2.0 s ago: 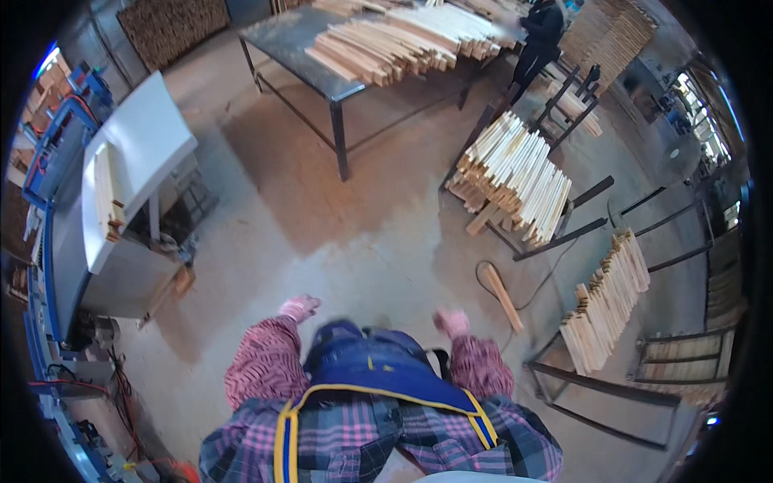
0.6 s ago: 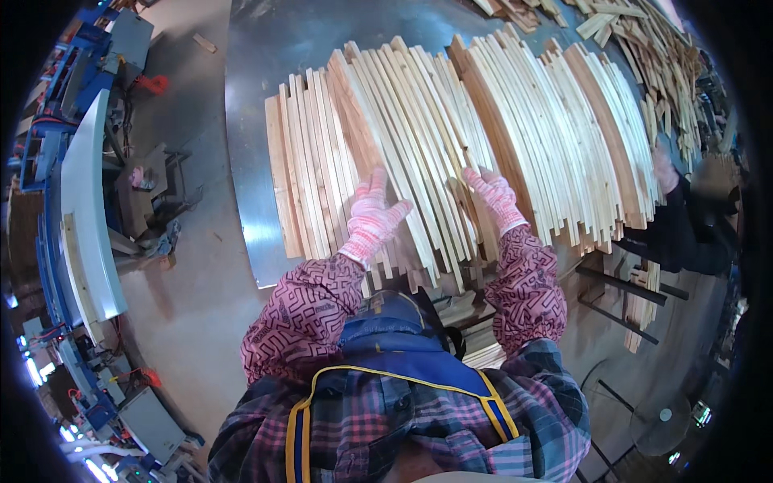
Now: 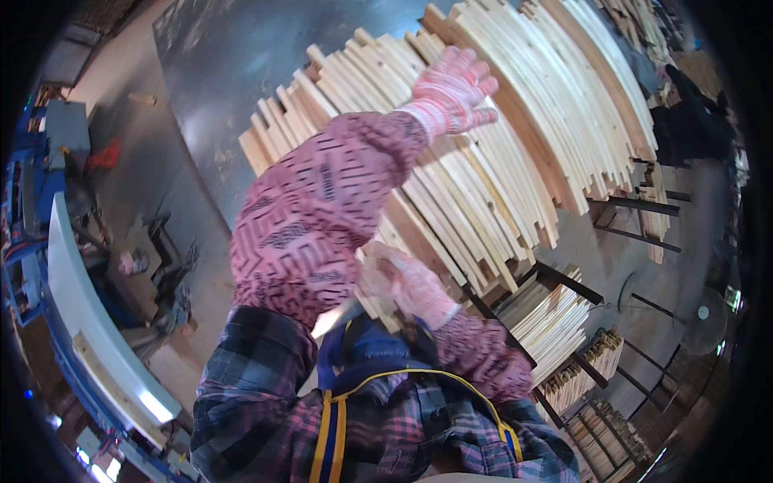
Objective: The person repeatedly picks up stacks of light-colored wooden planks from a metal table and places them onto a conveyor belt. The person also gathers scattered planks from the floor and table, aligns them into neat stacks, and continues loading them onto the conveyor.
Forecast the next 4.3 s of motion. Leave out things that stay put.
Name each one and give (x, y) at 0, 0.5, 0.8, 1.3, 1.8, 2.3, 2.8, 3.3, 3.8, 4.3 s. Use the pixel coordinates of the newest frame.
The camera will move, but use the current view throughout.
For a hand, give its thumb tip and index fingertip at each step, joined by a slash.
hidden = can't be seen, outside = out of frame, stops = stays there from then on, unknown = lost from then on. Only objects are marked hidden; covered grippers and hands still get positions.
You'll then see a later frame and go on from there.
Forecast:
bundle of pale wooden planks: (417, 181) (487, 208) (530, 236) (597, 298) (503, 426) (525, 420) (568, 379) (559, 363) (561, 363) (564, 367)
left hand: (491, 114)/(490, 77) (468, 144)/(441, 129) (531, 165)/(496, 89) (581, 213)/(607, 142) (396, 459)/(432, 444) (482, 420)/(510, 390) (531, 377)/(544, 359) (533, 360)/(535, 343) (527, 358)/(542, 339) (530, 373)/(545, 352)
right hand: (391, 261)/(378, 245) (372, 182)/(356, 176) (429, 230)/(359, 182) (508, 269)/(461, 223) (409, 376)/(407, 365) (470, 389)/(468, 382) (542, 376)/(544, 371) (537, 357)/(538, 353) (534, 361)/(542, 360) (539, 363)/(550, 364)

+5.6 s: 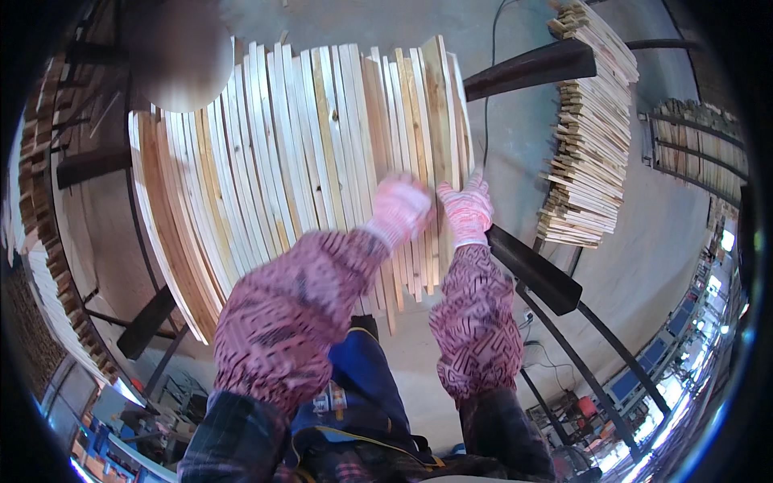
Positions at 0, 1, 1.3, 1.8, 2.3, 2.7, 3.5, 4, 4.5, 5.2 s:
bundle of pale wooden planks: (413, 163) (308, 196) (308, 196) (308, 196) (308, 196) (308, 196) hidden hidden hidden hidden
wide stack of pale wooden planks: (65, 318) (65, 318) (65, 318) (65, 318) (72, 333) (76, 341) (92, 376) (104, 367) (99, 411) (101, 425)
small stack of wooden planks: hidden hidden outside outside outside outside outside outside outside (152, 451)
left hand: (421, 215)/(415, 204) (304, 362)/(297, 345) (246, 412)/(242, 397) (146, 417)/(139, 409) (107, 370)/(114, 369) (114, 375)/(120, 372) (115, 383)/(118, 372) (134, 392)/(134, 377) (131, 443)/(127, 432) (150, 453)/(164, 453)
right hand: (443, 187)/(485, 167) (365, 209)/(401, 183) (247, 315)/(249, 290) (90, 284)/(92, 260) (63, 235)/(80, 214) (96, 298)/(108, 278) (54, 311)/(66, 297) (53, 285)/(64, 277) (43, 346)/(55, 344) (44, 350)/(55, 342)

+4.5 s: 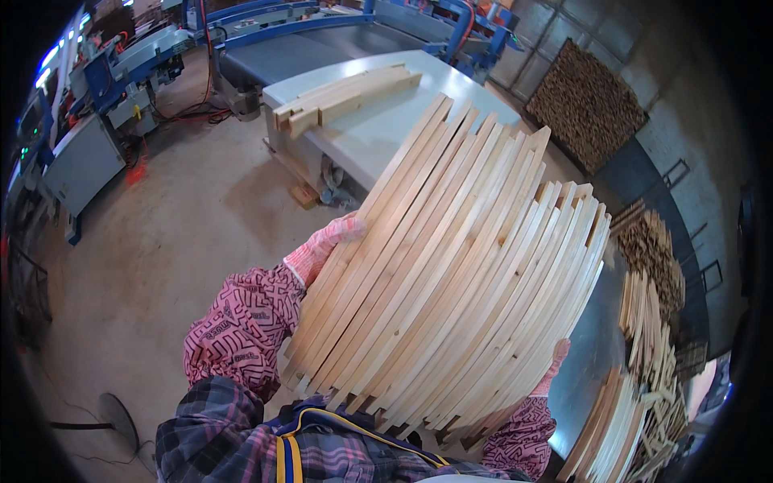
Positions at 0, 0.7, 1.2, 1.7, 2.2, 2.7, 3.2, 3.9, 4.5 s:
wide stack of pale wooden planks: (447, 272) (434, 290) (439, 240) (385, 105) (393, 125) (625, 321) stops
small stack of wooden planks: (348, 97) (311, 201) (378, 176) (292, 59) (276, 64) hidden hidden hidden hidden
left hand: (360, 226)/(381, 219) (317, 203)/(291, 209) (384, 150)/(350, 153) (282, 86)/(265, 70) (257, 100)/(241, 89) (514, 290)/(537, 265) (586, 386)/(597, 371) (547, 442)/(543, 429) (522, 461)/(514, 446)
right hand: (569, 343)/(544, 318) (568, 339)/(541, 327) (557, 358)/(551, 341) (492, 162)/(480, 158) (437, 176)/(463, 180) (524, 405)/(528, 385) (542, 473)/(535, 470) (569, 441)/(584, 438) (583, 439)/(575, 437)

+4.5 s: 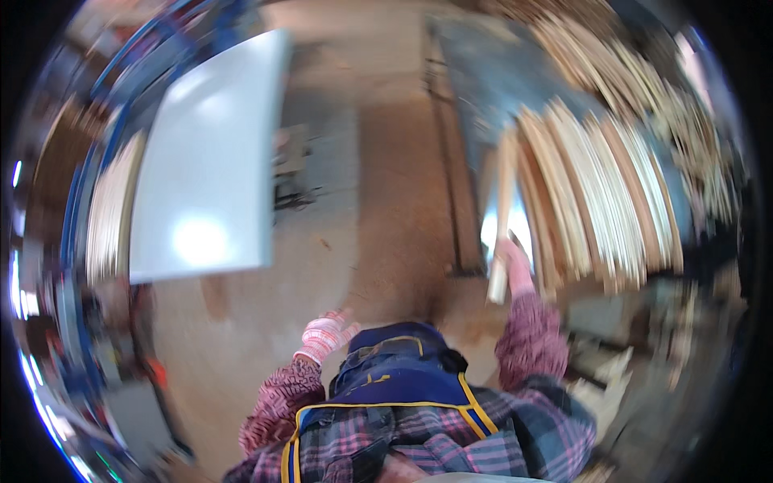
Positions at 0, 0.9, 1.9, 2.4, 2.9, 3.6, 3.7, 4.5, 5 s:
single wooden plank: (504, 211) (177, 189) (104, 211) (108, 197) (124, 202) (162, 243) (167, 249) (277, 248) (477, 248)
left hand: (356, 330)/(346, 312) (235, 365)/(237, 364) (94, 244)/(91, 240) (98, 231)/(94, 227) (101, 242)/(90, 237) (141, 289)/(137, 274) (143, 296)/(139, 280) (241, 354)/(217, 316) (428, 310)/(436, 257)
right hand: (503, 240)/(501, 242) (175, 200)/(186, 194) (104, 222)/(116, 212) (112, 211)/(120, 208) (126, 220)/(138, 217) (159, 254)/(169, 250) (166, 265)/(174, 259) (225, 330)/(236, 319) (426, 332)/(442, 321)

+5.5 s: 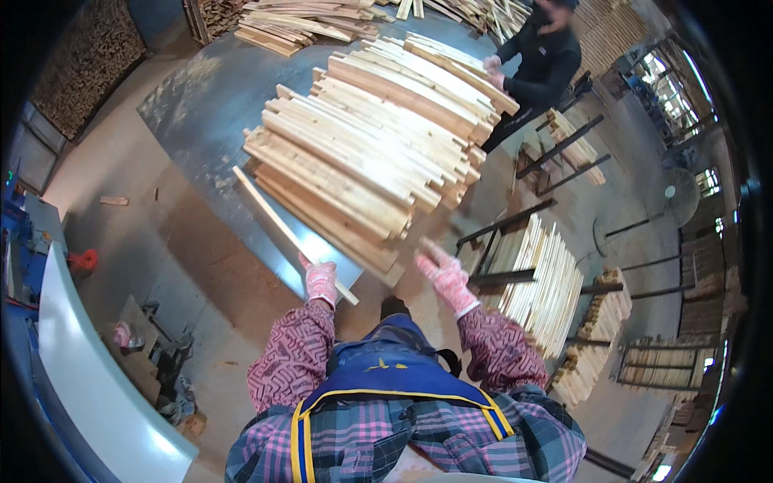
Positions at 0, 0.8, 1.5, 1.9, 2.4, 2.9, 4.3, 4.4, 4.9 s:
single wooden plank: (294, 235) (291, 233) (298, 240) (306, 224) (306, 224) (296, 219) hidden hidden hidden
thick stack of pale wooden planks: (350, 163) (350, 163) (350, 163) (354, 167) (336, 160) (348, 179) (327, 192) stops
a few wooden planks: hidden (407, 104) (423, 126) (428, 131) (315, 193) hidden hidden hidden hidden
left hand: (329, 268)/(315, 260) (326, 244)/(327, 247) (322, 232)/(296, 242) (352, 172)/(324, 181) (300, 230)/(273, 236) (309, 208)/(302, 208) (268, 248)/(273, 242) (267, 249)/(270, 244) (271, 228)/(285, 220)
right hand: (418, 259)/(425, 239) (421, 89)/(430, 85) (422, 115)/(425, 94) (442, 147)/(437, 133) (334, 211)/(355, 160) (439, 207)/(451, 187) (405, 166)/(399, 165) (399, 149)/(397, 140) (392, 155)/(400, 139)

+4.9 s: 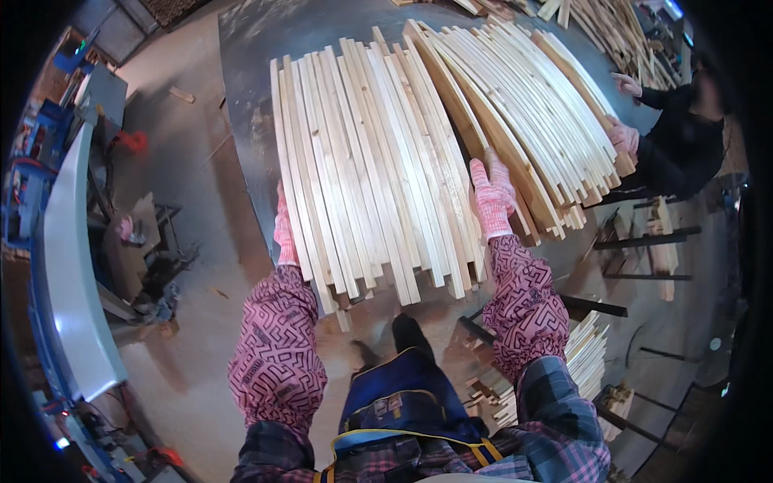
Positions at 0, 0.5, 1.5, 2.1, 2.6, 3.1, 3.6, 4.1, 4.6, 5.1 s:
thick stack of pale wooden planks: (374, 169) (401, 209) (348, 273) (123, 333) (82, 316) (66, 343) (61, 349) (58, 353) (71, 340) (68, 339)
left hand: (283, 192)/(308, 186) (312, 253)/(309, 229) (265, 365)/(292, 352) (94, 382)/(91, 371) (58, 364)/(61, 347) (51, 369)/(52, 361) (54, 374)/(51, 362) (57, 375)/(57, 365) (63, 380)/(59, 362) (67, 381)/(57, 367)
right hand: (475, 162)/(494, 145) (479, 247)/(481, 232) (396, 266)/(403, 242) (105, 299)/(114, 291) (71, 288)/(78, 282) (57, 334)/(64, 330) (52, 347)/(50, 337) (45, 364)/(47, 354) (64, 357)/(68, 352) (61, 334)/(64, 323)

